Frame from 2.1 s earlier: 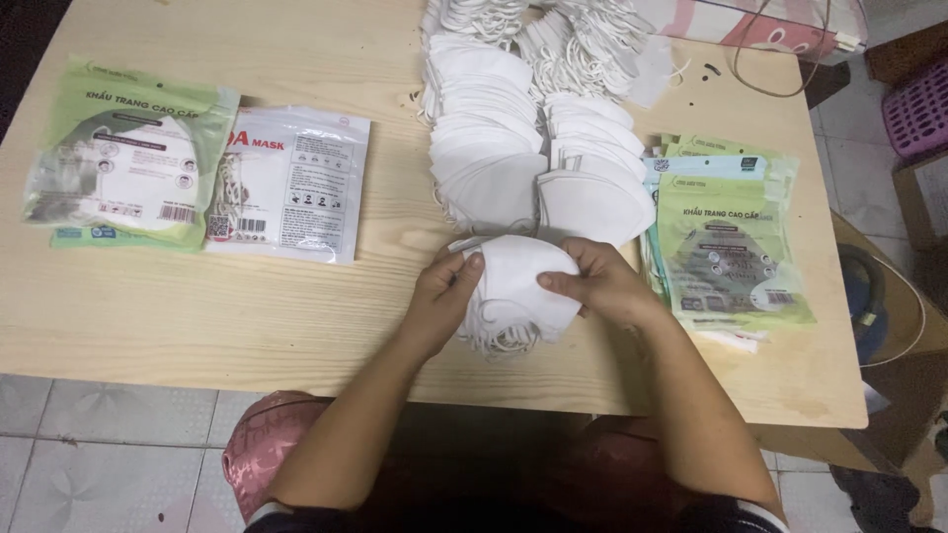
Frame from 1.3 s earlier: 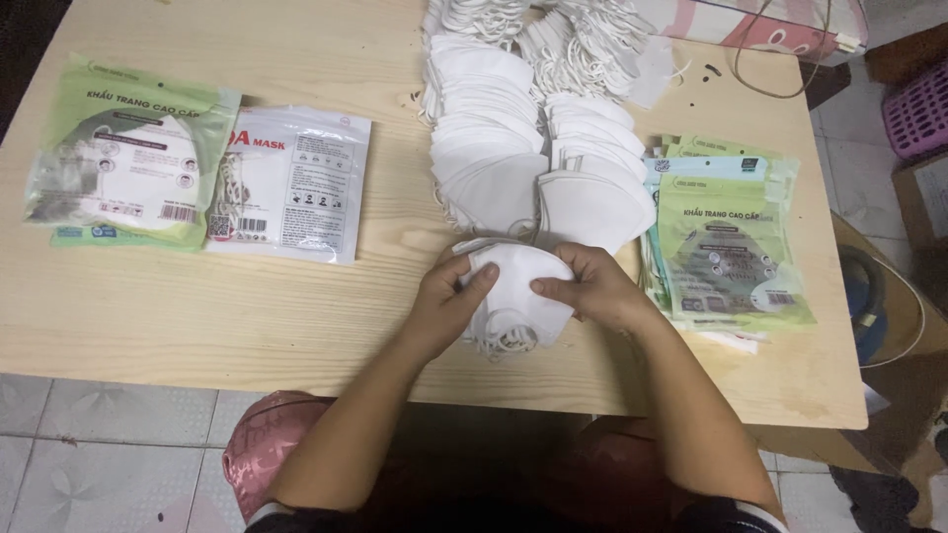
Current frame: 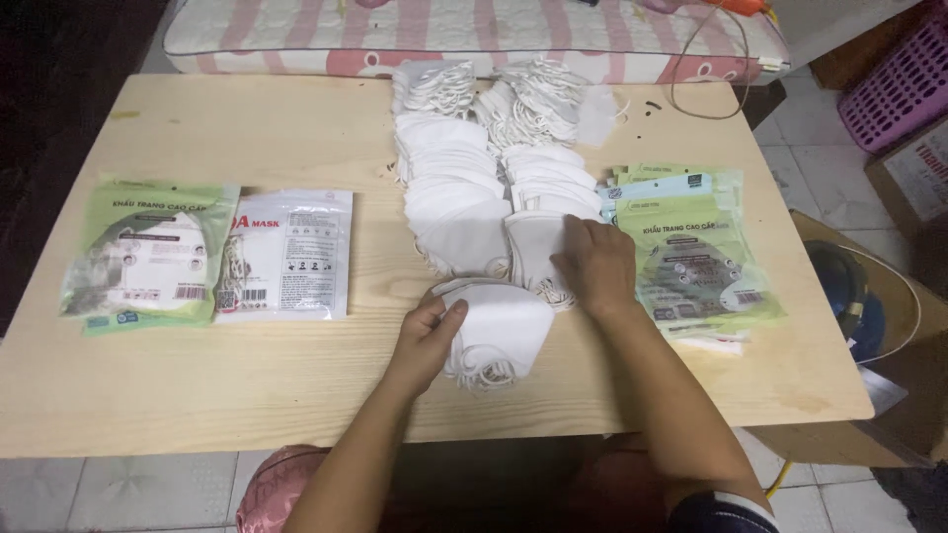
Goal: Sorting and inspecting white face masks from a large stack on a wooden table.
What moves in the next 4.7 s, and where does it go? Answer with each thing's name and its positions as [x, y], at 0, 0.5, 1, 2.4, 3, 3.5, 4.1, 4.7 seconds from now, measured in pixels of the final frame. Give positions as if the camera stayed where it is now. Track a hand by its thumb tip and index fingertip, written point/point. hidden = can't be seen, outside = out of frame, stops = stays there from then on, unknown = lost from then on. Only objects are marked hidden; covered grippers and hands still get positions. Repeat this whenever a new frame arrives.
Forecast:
stack of white face masks: [496, 329] [490, 314] [489, 282] [488, 299] [483, 314] [478, 312] [342, 269] [391, 275]
white folded face mask: [551, 246] [551, 247] [552, 245] [489, 291] hidden hidden hidden hidden
white folded face mask: hidden hidden hidden [463, 244] [463, 244] [463, 244] [459, 254] [488, 247]
left hand: [461, 296]/[473, 288] [455, 286]/[464, 275] [462, 252]/[468, 243] [441, 266]/[454, 256] [449, 288]/[459, 276] [437, 280]/[447, 269] [284, 257]/[298, 243] [352, 266]/[357, 250]
right hand: [560, 259]/[569, 220] [569, 249]/[571, 238] [562, 253]/[569, 235] [500, 287]/[501, 272] [554, 251]/[565, 222] [563, 258]/[572, 222] [487, 279]/[500, 246] [512, 272]/[519, 228]

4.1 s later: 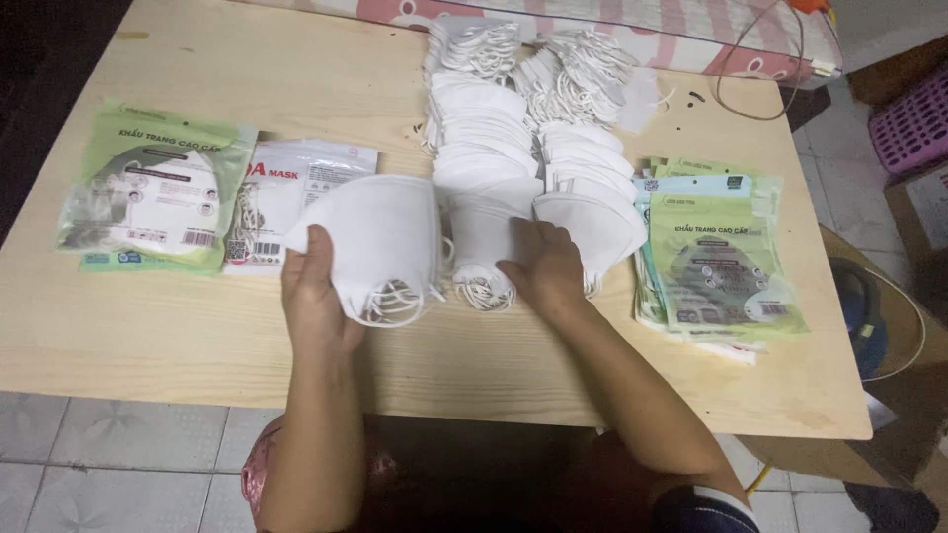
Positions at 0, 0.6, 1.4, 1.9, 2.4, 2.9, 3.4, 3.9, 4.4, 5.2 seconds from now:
stack of white face masks: [373, 240] [419, 250] [479, 286] [412, 242] [408, 240] [479, 278] [465, 263] [383, 227] [434, 253] [460, 259]
white folded face mask: [492, 237] [537, 237] [487, 279] hidden hidden hidden hidden hidden hidden hidden
white folded face mask: hidden hidden [496, 219] [502, 240] [530, 218] [485, 275] hidden hidden hidden hidden
white folded face mask: hidden hidden hidden hidden hidden [492, 216] [492, 226] [492, 236] [550, 205] [465, 256]
left hand: [313, 219]/[328, 205] [380, 236]/[386, 219] [444, 246]/[456, 239] [353, 226]/[361, 216] [357, 229]/[360, 211] [430, 245]/[443, 237] [416, 234]/[426, 218] [316, 222]/[328, 213] [390, 232]/[395, 219] [415, 226]/[424, 216]
right hand: [512, 265]/[528, 231] [547, 263]/[561, 217] [502, 290]/[506, 256] [515, 262]/[532, 224] [567, 223]/[571, 216] [521, 258]/[523, 254] [527, 242]/[526, 238] [518, 265]/[529, 236] [584, 218]/[592, 213] [524, 252]/[524, 252]

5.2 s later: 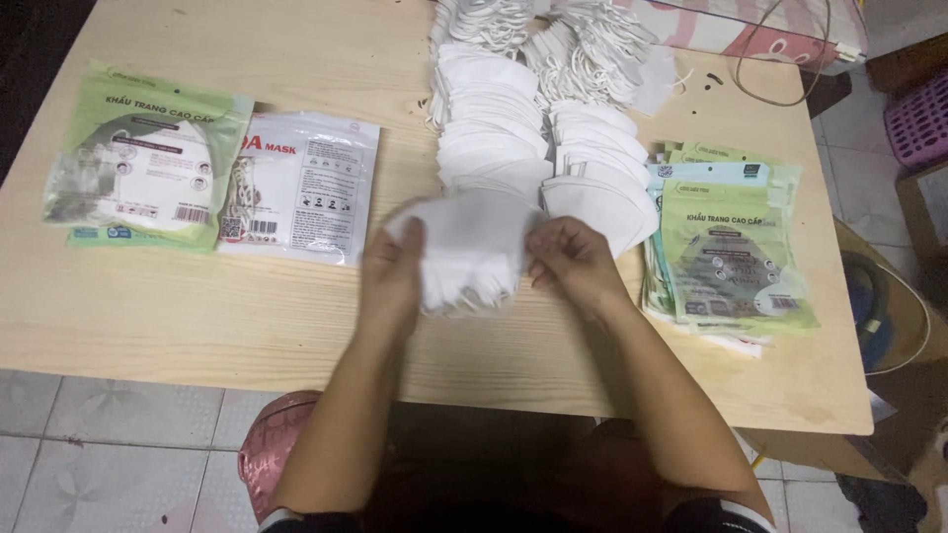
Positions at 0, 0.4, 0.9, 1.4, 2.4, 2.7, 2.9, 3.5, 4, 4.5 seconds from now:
stack of white face masks: [465, 247] [374, 205] [397, 219] [429, 237] [521, 308] [531, 330] [545, 316] [550, 327] [544, 309] [539, 304]
white folded face mask: hidden [499, 222] [502, 232] [584, 213] [525, 297] hidden hidden hidden hidden hidden
left hand: [419, 212]/[428, 201] [292, 197]/[311, 185] [332, 206]/[344, 200] [381, 210]/[388, 202] [489, 257]/[493, 255] [532, 277]/[506, 251] [499, 270]/[516, 271] [487, 292]/[519, 286] [491, 291]/[516, 313] [496, 295]/[508, 313]
right hand: [532, 241]/[531, 241] [529, 251]/[547, 216] [542, 238]/[546, 233] [618, 202]/[627, 179] [561, 352]/[550, 297] [563, 342]/[542, 303] [563, 328]/[560, 307] [540, 342]/[547, 292] [536, 341]/[556, 281] [522, 340]/[557, 276]

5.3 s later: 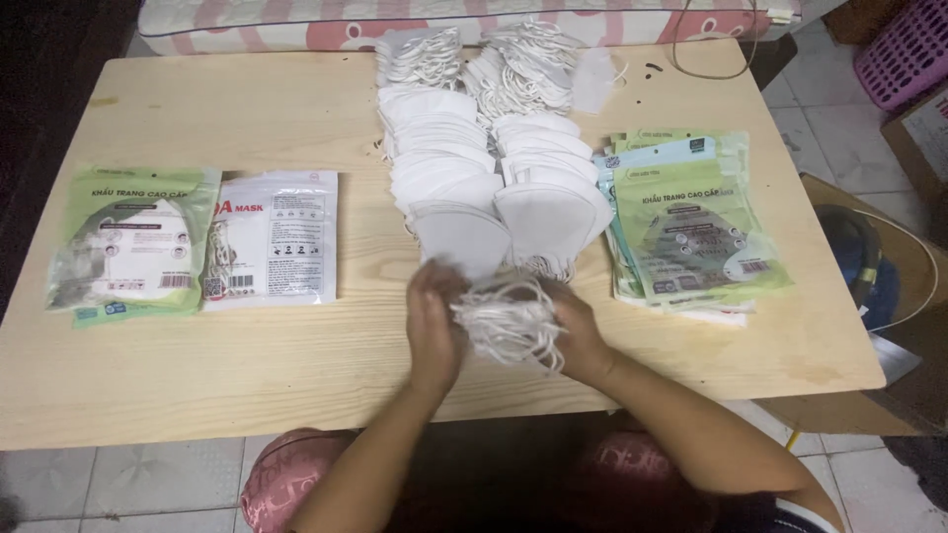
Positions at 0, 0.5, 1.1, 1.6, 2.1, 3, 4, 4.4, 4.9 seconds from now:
stack of white face masks: [504, 315] [481, 314] [501, 302] [495, 302] [510, 318] [494, 331] [480, 347] stops
left hand: [430, 290]/[437, 260] [460, 298]/[467, 287] [471, 343]/[434, 244] [490, 337]/[460, 260] [515, 338]/[476, 273] [464, 285]/[465, 277] [445, 279]/[473, 286] [449, 282]/[470, 290] [445, 273]/[466, 285]
right hand: [498, 329]/[503, 297] [526, 287]/[499, 269] [543, 309]/[545, 288] [518, 333]/[523, 264] [512, 333]/[510, 288] [510, 344]/[506, 311] [514, 345]/[497, 330] [502, 351]/[495, 333] [509, 345]/[500, 327]

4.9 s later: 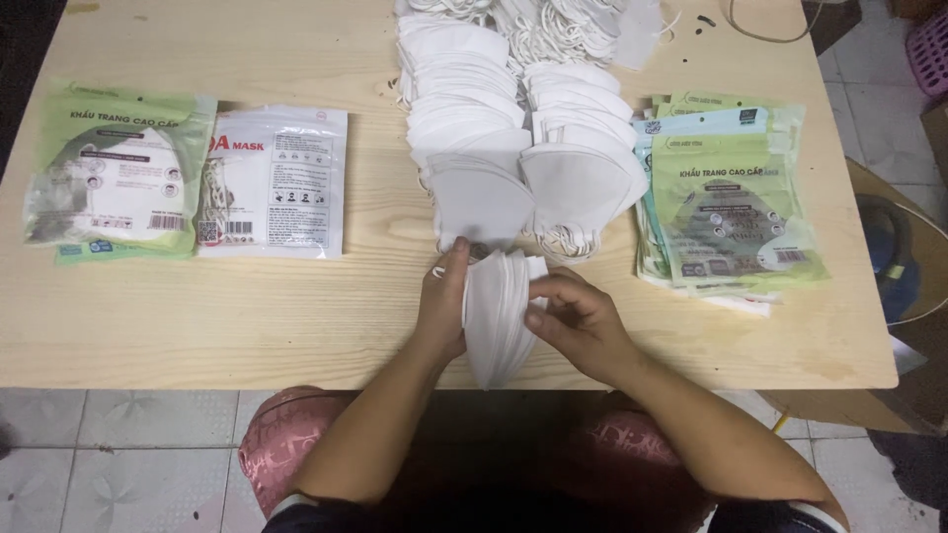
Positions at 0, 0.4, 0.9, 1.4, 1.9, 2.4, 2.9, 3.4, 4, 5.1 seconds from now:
stack of white face masks: [499, 314] [501, 310] [499, 311] [500, 311] [502, 311] [502, 311] [506, 313] [507, 313] [507, 312] [480, 302]
left hand: [465, 232]/[485, 246] [457, 233]/[476, 247] [457, 236]/[475, 249] [462, 235]/[480, 249] [458, 236]/[476, 250] [461, 237]/[480, 249] [464, 241]/[478, 250] [465, 240]/[483, 249] [461, 237]/[480, 250] [479, 255]/[467, 236]
right hand: [530, 315]/[521, 295] [532, 306]/[531, 250] [524, 328]/[524, 289] [522, 325]/[522, 289] [538, 308]/[530, 280] [528, 318]/[524, 283] [522, 321]/[518, 285] [533, 304]/[535, 245] [535, 303]/[537, 238] [582, 259]/[595, 218]

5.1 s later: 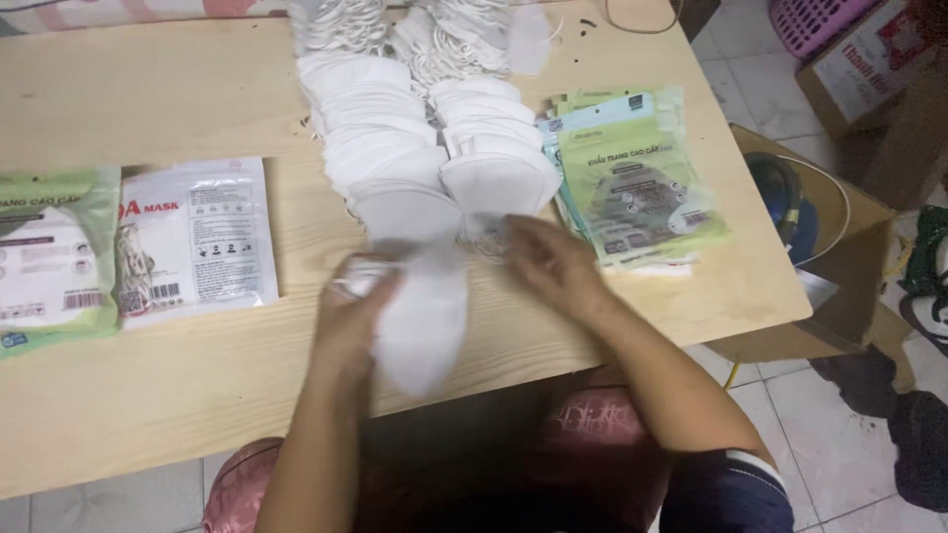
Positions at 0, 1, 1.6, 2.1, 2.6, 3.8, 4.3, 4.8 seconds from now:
stack of white face masks: [418, 315] [191, 358] [365, 405] [482, 394] [505, 289] [457, 309] [433, 347] [412, 347]
green plastic mask pouch: [641, 190] [591, 254] [378, 326] [378, 326] [378, 332] [370, 332] [357, 344] [371, 349]
left hand: [406, 272]/[394, 256] [153, 326]/[181, 287] [357, 373]/[331, 351] [452, 349]/[427, 316] [444, 342]/[429, 312] [398, 334]/[387, 307] [421, 342]/[415, 313] [430, 352]/[429, 326]
right hand: [504, 256]/[508, 216] [542, 271]/[547, 262] [406, 336]/[377, 327] [492, 389]/[484, 374] [526, 308]/[520, 269] [493, 321]/[479, 291] [446, 358]/[438, 332] [441, 369]/[433, 359]

